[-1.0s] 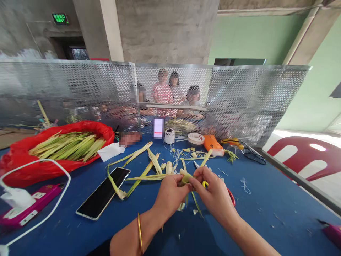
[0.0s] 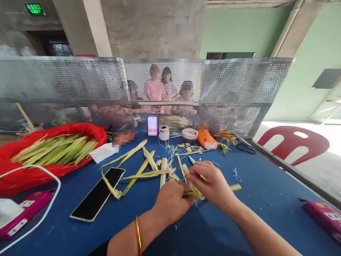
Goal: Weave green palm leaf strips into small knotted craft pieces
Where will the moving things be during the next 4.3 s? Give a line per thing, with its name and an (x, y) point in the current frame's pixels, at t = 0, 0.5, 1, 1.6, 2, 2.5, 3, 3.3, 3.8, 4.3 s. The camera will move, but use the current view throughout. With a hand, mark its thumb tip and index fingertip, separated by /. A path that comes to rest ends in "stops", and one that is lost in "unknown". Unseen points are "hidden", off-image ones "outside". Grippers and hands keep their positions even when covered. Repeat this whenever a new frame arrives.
knotted green palm leaf piece: (193, 191) (192, 188) (177, 168) (186, 179) (187, 179) (190, 176) (184, 175) (185, 177) (185, 181) (186, 186)
left hand: (195, 201)/(191, 208) (202, 199)/(199, 201) (188, 171)/(185, 175) (190, 171)/(191, 177) (186, 167)/(188, 175) (193, 174)/(184, 189) (194, 176)/(190, 179) (194, 183)/(190, 186) (191, 171)/(191, 177) (194, 176)/(193, 185)
right hand: (188, 173)/(193, 183) (193, 166)/(187, 162) (184, 173)/(181, 169) (187, 166)/(186, 174) (192, 162)/(188, 167) (194, 159)/(189, 164) (193, 160)/(187, 168) (187, 165)/(188, 173) (186, 168)/(185, 178) (192, 163)/(195, 175)

